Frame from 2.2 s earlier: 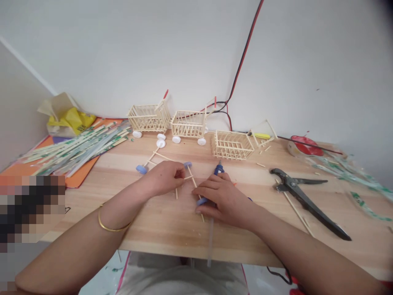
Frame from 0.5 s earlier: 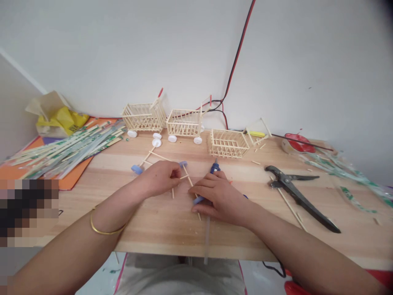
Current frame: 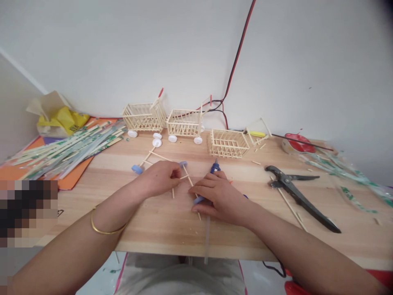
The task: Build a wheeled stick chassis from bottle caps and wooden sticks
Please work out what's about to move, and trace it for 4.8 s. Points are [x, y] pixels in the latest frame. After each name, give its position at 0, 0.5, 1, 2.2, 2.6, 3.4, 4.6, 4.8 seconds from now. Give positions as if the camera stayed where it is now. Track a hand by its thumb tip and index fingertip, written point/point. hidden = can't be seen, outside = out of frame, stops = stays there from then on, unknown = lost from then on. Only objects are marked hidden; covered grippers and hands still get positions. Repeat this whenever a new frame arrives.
blue hot glue gun: [215, 170] [215, 170] [215, 170] [215, 170] [215, 170] [215, 170] [222, 181] [233, 177]
short wooden stick: [173, 192] [173, 192] [173, 192] [173, 192] [173, 191] [173, 191] [185, 171] [183, 168]
left hand: [178, 180]/[177, 182] [177, 180]/[176, 182] [177, 180]/[176, 183] [170, 177]/[171, 177] [169, 186]/[172, 193] [169, 184]/[171, 190] [189, 175]/[186, 179] [189, 169]/[186, 174]
right hand: [192, 211]/[191, 196] [192, 211]/[191, 196] [193, 211]/[191, 195] [193, 209]/[192, 192] [191, 211]/[191, 190] [198, 206]/[195, 184] [234, 192]/[232, 188] [239, 190]/[234, 183]

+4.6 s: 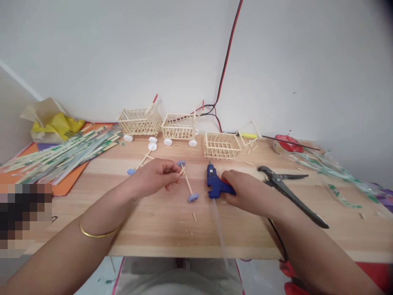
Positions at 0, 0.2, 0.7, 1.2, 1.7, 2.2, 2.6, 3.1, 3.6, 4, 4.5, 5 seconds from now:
blue hot glue gun: [216, 183] [225, 178] [220, 182] [219, 182] [219, 182] [218, 182] [214, 180] [213, 182] [210, 179] stops
short wooden stick: [180, 174] [178, 171] [179, 170] [180, 172] [179, 172] [179, 173] [180, 175] [181, 181] [182, 182] stops
left hand: [184, 177]/[181, 181] [183, 171]/[181, 176] [182, 174]/[182, 176] [183, 177]/[182, 180] [183, 177]/[183, 181] [183, 178]/[183, 181] [177, 177]/[176, 183] [175, 181]/[174, 190] [176, 182]/[175, 190] stops
right hand: [227, 193]/[226, 188] [232, 190]/[227, 184] [211, 196]/[219, 193] [209, 197]/[222, 194] [209, 196]/[224, 194] [208, 195]/[225, 193] [217, 191]/[222, 183] [222, 188]/[222, 181] [209, 188]/[206, 186] stops

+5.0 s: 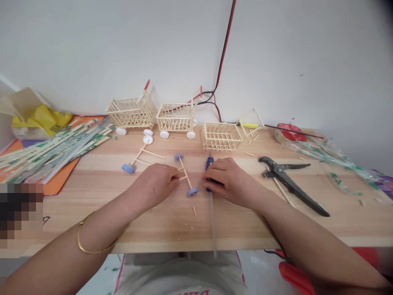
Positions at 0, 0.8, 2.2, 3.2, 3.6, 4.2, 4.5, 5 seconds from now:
right hand: [207, 183]/[203, 182] [206, 185]/[203, 183] [198, 186]/[192, 182] stops

